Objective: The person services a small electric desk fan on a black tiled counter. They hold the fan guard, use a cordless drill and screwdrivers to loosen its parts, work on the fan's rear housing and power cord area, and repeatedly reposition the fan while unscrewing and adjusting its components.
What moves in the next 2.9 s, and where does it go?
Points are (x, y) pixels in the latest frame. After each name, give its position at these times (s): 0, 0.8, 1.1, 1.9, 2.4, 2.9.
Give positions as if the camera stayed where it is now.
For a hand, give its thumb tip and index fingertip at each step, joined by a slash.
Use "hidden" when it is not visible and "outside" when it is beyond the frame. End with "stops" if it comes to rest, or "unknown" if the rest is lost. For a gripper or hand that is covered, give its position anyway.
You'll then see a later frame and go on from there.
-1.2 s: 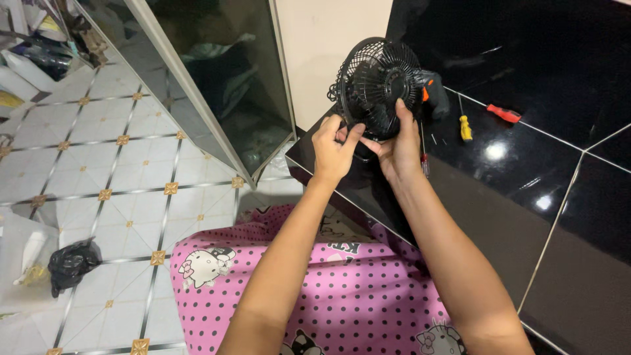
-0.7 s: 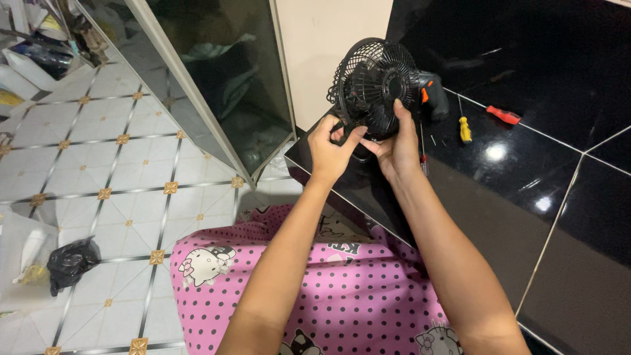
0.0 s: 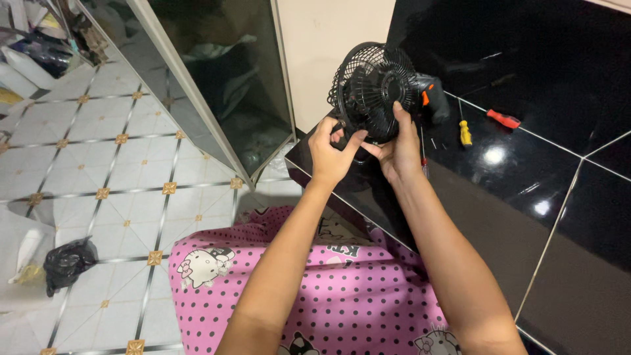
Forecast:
left hand: (364, 131)/(341, 132) (370, 124)/(370, 128) (369, 119)/(368, 124) (383, 119)/(363, 126) (375, 122)/(364, 128) (369, 121)/(357, 128)
right hand: (398, 105)/(384, 101) (430, 93)/(388, 94) (424, 91)/(387, 98) (422, 88)/(379, 99) (418, 90)/(380, 97) (417, 95)/(380, 96)

